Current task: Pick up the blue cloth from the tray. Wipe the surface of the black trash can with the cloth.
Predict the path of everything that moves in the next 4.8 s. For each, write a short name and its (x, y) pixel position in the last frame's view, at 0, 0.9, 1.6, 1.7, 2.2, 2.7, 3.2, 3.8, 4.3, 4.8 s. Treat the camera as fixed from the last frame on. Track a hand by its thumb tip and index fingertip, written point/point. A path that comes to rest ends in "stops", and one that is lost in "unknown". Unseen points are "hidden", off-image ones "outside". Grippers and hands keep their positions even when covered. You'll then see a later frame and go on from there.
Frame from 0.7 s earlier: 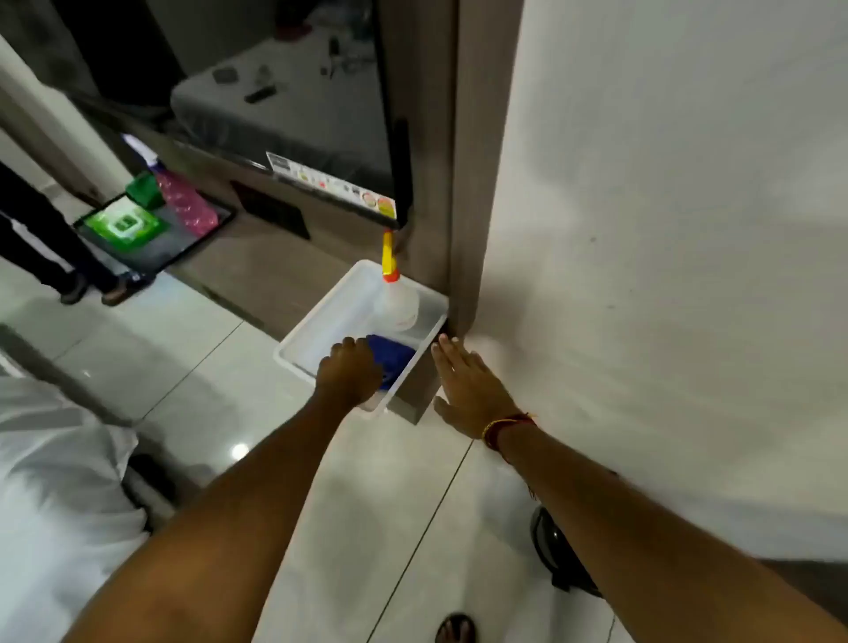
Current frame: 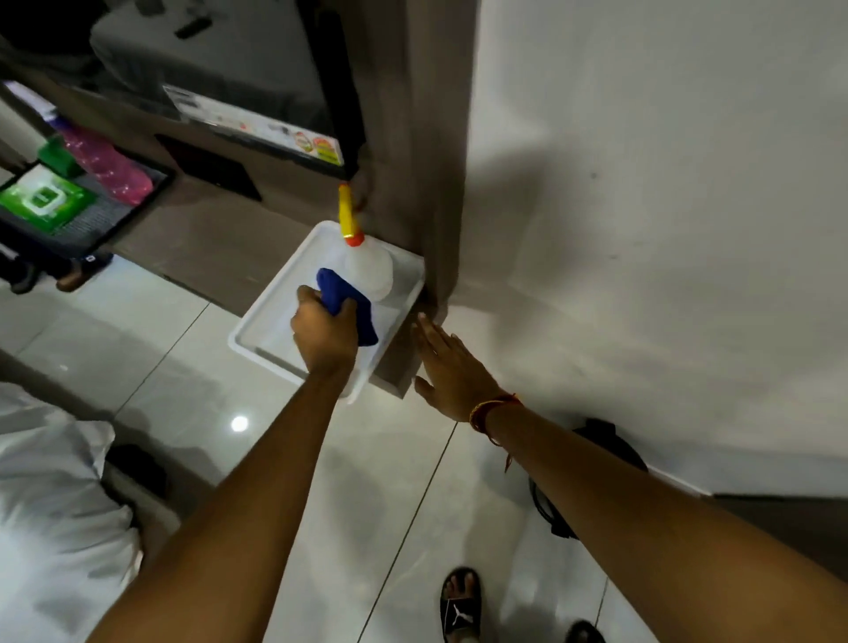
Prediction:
blue cloth: (344, 305) (621, 501) (628, 469) (629, 477) (629, 497) (610, 522) (622, 464) (603, 449) (595, 450) (594, 506)
left hand: (346, 303)/(330, 298) (614, 498)/(607, 486) (588, 530)/(558, 465) stops
right hand: (411, 379)/(414, 323) (634, 498)/(644, 485) (615, 465)/(632, 448) (613, 474)/(630, 457) (623, 492)/(646, 482) (597, 526)/(619, 514) (605, 463)/(624, 447) (588, 448)/(602, 429) (581, 448)/(594, 429) (582, 524)/(581, 494)

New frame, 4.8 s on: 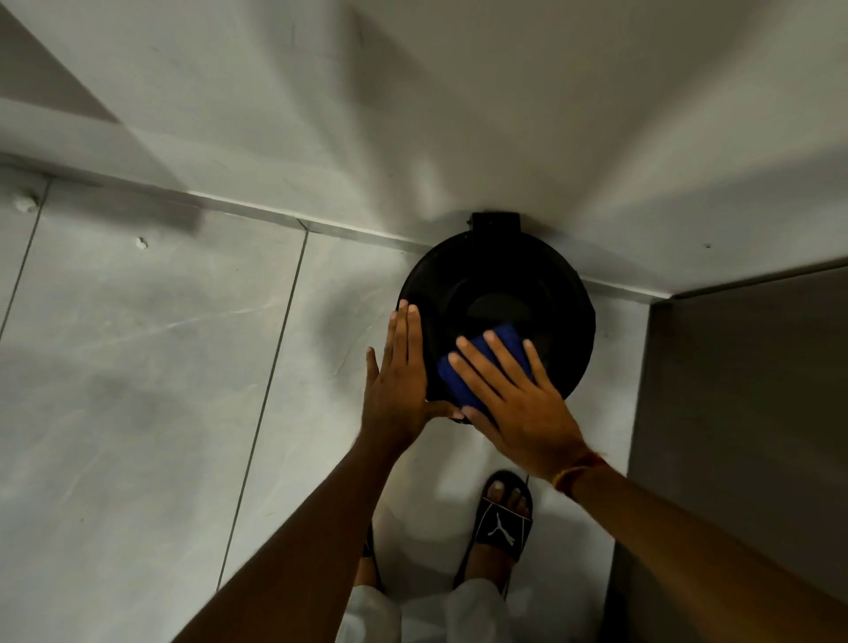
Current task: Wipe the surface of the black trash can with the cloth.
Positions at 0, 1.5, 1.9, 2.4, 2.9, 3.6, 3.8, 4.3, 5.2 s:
blue cloth: (486, 370) (514, 335) (509, 357) (518, 418) (480, 440) (413, 419) (402, 404) (441, 422) (449, 431)
left hand: (478, 406)/(411, 313) (547, 371)/(533, 295) (520, 399)/(535, 345) (508, 455)/(559, 422) (480, 489)/(511, 437) (411, 457)/(408, 405) (411, 432)/(385, 388) (451, 463)/(436, 406) (458, 463)/(444, 412)
right hand: (468, 404)/(463, 353) (562, 341)/(573, 294) (565, 340)/(573, 292) (560, 344)/(571, 292) stops

